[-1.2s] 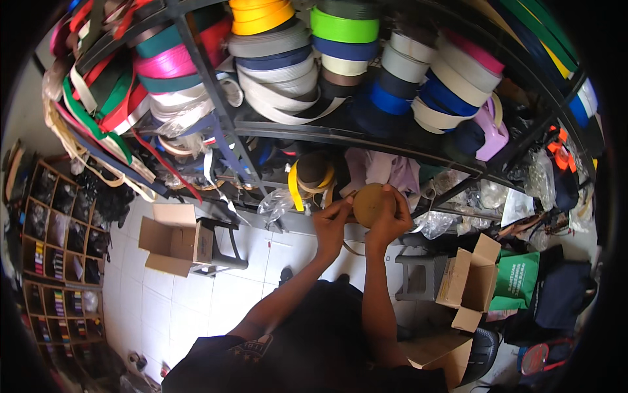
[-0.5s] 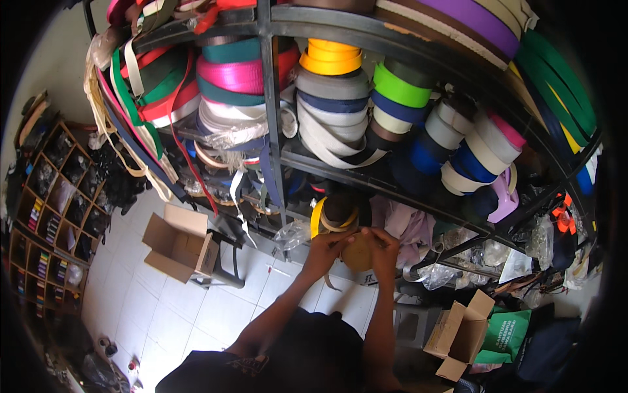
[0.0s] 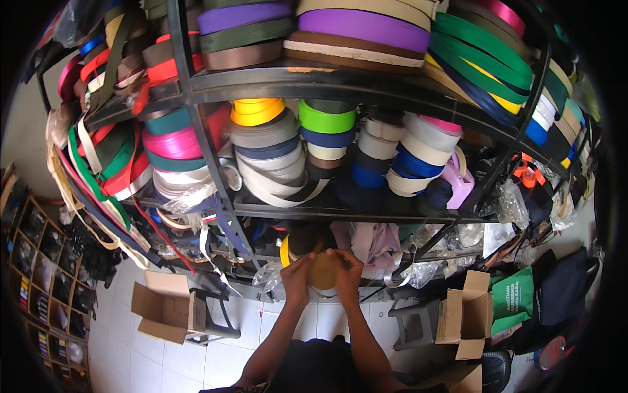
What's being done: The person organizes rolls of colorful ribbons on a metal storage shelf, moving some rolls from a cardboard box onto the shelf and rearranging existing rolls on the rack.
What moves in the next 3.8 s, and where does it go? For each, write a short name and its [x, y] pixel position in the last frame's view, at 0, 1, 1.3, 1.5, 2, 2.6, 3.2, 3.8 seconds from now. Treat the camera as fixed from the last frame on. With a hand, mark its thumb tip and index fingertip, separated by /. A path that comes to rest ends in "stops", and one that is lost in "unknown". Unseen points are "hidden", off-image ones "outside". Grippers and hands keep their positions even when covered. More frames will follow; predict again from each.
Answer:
tan ribbon roll: [322, 270] [349, 254] [392, 224] [445, 146] [453, 102] [462, 124] [439, 79] [438, 79]
left hand: [313, 257]/[314, 253] [338, 256]/[332, 242] [391, 253]/[367, 197] [440, 172]/[423, 94] [451, 100]/[430, 61] [452, 133]/[437, 92] [428, 76]/[415, 66] [421, 84]/[412, 75]
right hand: [329, 252]/[330, 252] [364, 250]/[370, 240] [402, 262]/[418, 204] [450, 202]/[478, 139] [453, 147]/[484, 81] [442, 148]/[489, 109] [436, 88]/[465, 78] [441, 102]/[472, 88]

